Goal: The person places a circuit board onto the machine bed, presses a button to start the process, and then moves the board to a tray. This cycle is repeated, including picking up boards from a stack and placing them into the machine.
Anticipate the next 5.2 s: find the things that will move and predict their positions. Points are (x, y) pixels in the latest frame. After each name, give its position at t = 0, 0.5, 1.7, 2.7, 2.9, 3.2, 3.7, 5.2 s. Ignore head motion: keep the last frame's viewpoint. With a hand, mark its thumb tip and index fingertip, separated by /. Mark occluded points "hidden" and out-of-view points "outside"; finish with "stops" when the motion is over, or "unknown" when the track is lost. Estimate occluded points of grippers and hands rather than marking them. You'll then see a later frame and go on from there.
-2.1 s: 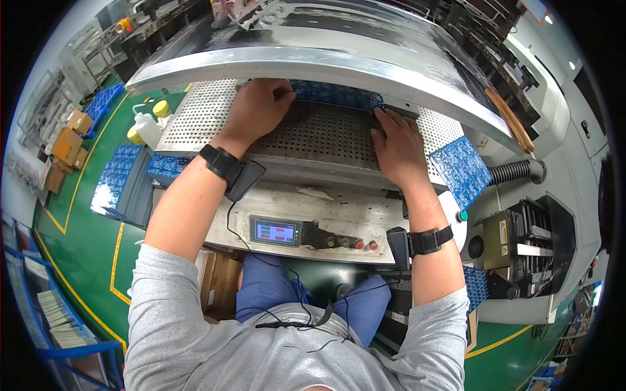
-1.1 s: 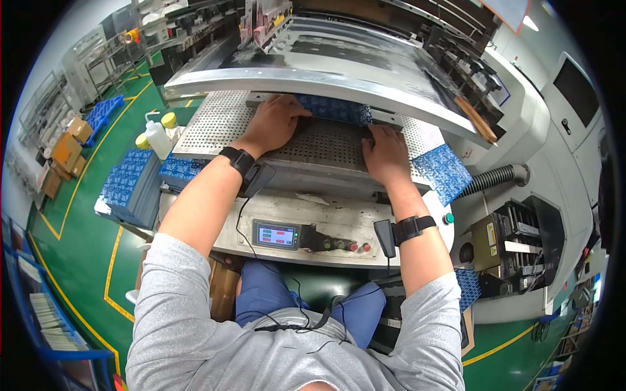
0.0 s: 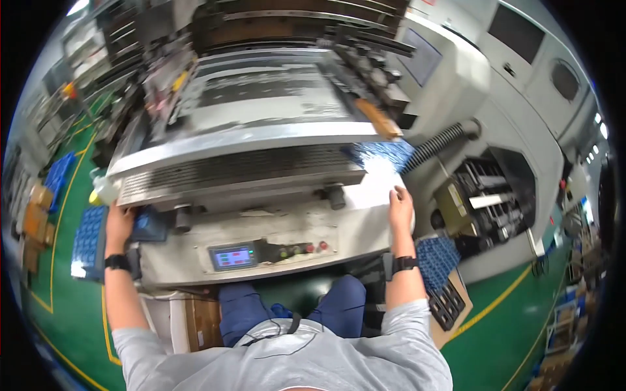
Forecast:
blue circuit board: (383, 156) (398, 160) (487, 202) (496, 203) stops
left hand: (130, 208)/(128, 196) (128, 202)/(125, 195) (121, 200)/(120, 193) (122, 191)/(122, 185) (120, 192)/(121, 184) (131, 181)/(133, 173) (131, 185)/(133, 176) (139, 192)/(135, 184)
right hand: (392, 192)/(395, 188) (402, 175)/(395, 172) (491, 219)/(488, 217) (358, 278)/(352, 276) (326, 309)/(322, 307) (331, 312)/(329, 307) (334, 318)/(331, 313) (328, 298)/(323, 287)

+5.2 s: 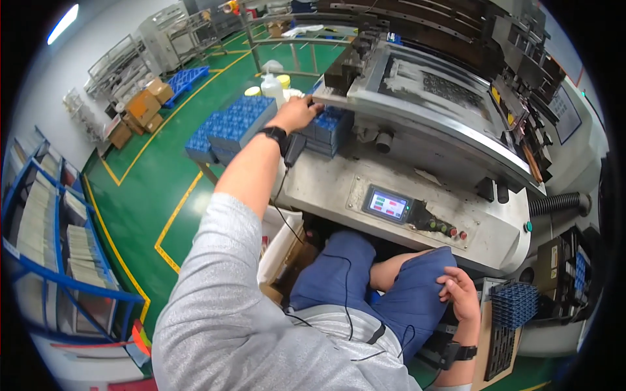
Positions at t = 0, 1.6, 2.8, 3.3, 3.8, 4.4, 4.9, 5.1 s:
blue circuit board: hidden (453, 109) (523, 179) (525, 172) stops
blue circuit board: (328, 114) (309, 101) (293, 87) (294, 72) (448, 107) stops
left hand: (320, 105)/(313, 99) (296, 109)/(287, 117) (290, 103)/(287, 105) (276, 65)/(280, 65) (428, 93)/(426, 79) (425, 105)/(424, 97) stops
right hand: (449, 281)/(447, 270) (488, 131)/(489, 133) (552, 201)/(552, 207) (550, 181)/(550, 176) (480, 134)/(485, 122) stops

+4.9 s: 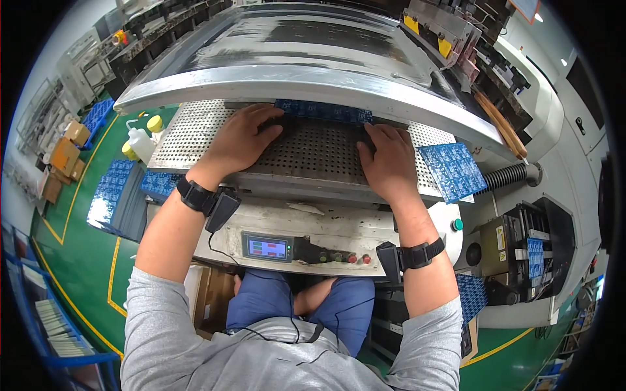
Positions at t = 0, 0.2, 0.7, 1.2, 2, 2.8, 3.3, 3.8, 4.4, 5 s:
blue circuit board: (452, 171) (452, 171) (452, 171) (452, 171) (452, 171) (452, 171) (452, 171) (452, 171) (452, 171) (471, 199)
left hand: (277, 127)/(277, 114) (277, 128)/(278, 112) (274, 127)/(277, 112) (274, 125)/(277, 111) (300, 143)/(294, 113) (140, 160)/(130, 151) (158, 161)/(158, 146) (156, 158)/(156, 151) (152, 155)/(153, 145) (152, 155)/(153, 144)
right hand: (366, 143)/(371, 126) (366, 143)/(371, 126) (365, 143)/(372, 125) (364, 144)/(371, 125) (367, 143)/(372, 125) (411, 273)/(418, 256) (443, 214)/(464, 208) (457, 205)/(448, 201) (466, 222)/(457, 221) (471, 219)/(466, 221)

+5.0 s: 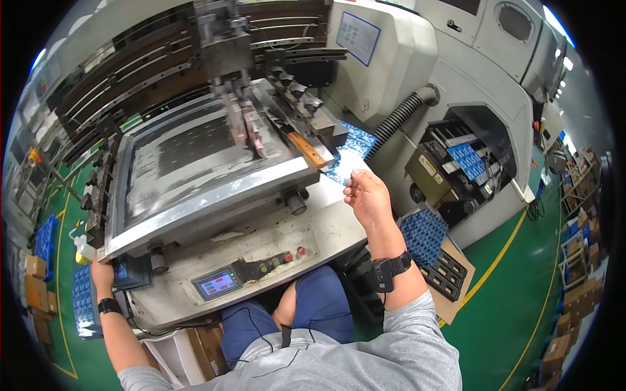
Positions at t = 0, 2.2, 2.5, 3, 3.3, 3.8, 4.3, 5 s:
blue circuit board: (349, 154) (472, 281) (471, 281) (478, 276) stops
blue circuit board: hidden hidden hidden hidden hidden (431, 240) (431, 240) (446, 245)
right hand: (357, 170)/(353, 174) (482, 290)/(481, 295) (485, 287)/(485, 289) (442, 257)/(441, 261) (438, 253)/(437, 262) (439, 254)/(437, 259) (439, 253)/(438, 260) (457, 252)/(458, 257)

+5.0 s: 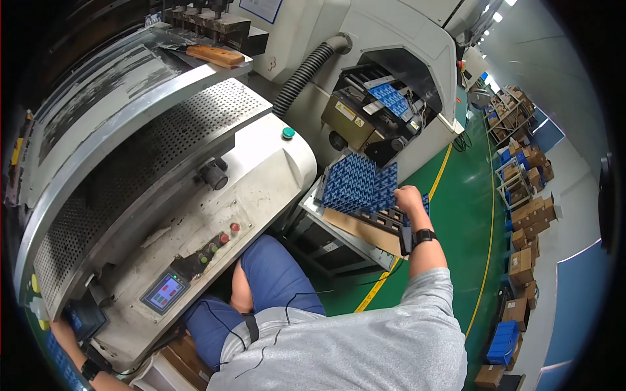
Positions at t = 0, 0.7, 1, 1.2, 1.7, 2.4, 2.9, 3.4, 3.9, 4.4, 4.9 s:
blue circuit board: hidden (106, 153) (106, 153) (106, 153) (106, 153) (106, 153) (106, 153) (106, 153) (115, 152) (208, 112) (241, 105)
blue circuit board: (384, 187) (403, 110) (383, 106) (381, 105) (386, 102) stops
left hand: (58, 313)/(53, 304) (59, 302)/(56, 295) (58, 308)/(53, 299) (57, 308)/(51, 298) (57, 310)/(51, 299) (58, 308)/(53, 298) (65, 300)/(56, 291) (67, 304)/(59, 298) stops
right hand: (397, 192)/(399, 196) (412, 132)/(410, 135) (392, 122)/(391, 125) (390, 123)/(390, 126) (395, 118)/(394, 120) (398, 118)/(395, 119) (349, 102)/(346, 102) (161, 126)/(172, 121) (156, 120)/(168, 117) (268, 87)/(271, 93) (289, 88)/(287, 94)

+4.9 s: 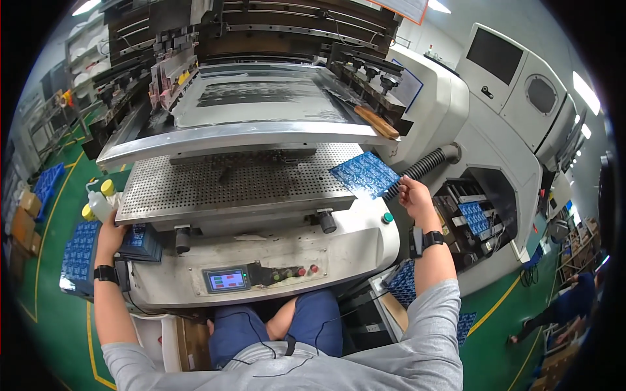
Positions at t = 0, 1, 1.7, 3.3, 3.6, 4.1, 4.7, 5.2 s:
blue circuit board: hidden (118, 193) (152, 164) (250, 155) stops
left hand: (123, 222)/(118, 209) (120, 220)/(114, 211) (138, 172)/(135, 167) (225, 176)/(221, 151) (235, 186)/(228, 147) (236, 182)/(231, 153) (108, 200)/(107, 200) (125, 217)/(123, 199)
right hand: (405, 177)/(402, 182) (312, 195)/(310, 184) (294, 160)/(296, 146) (288, 169)/(286, 155) (288, 168)/(286, 156) (294, 164)/(292, 156) (370, 235)/(371, 228) (380, 212)/(396, 203)

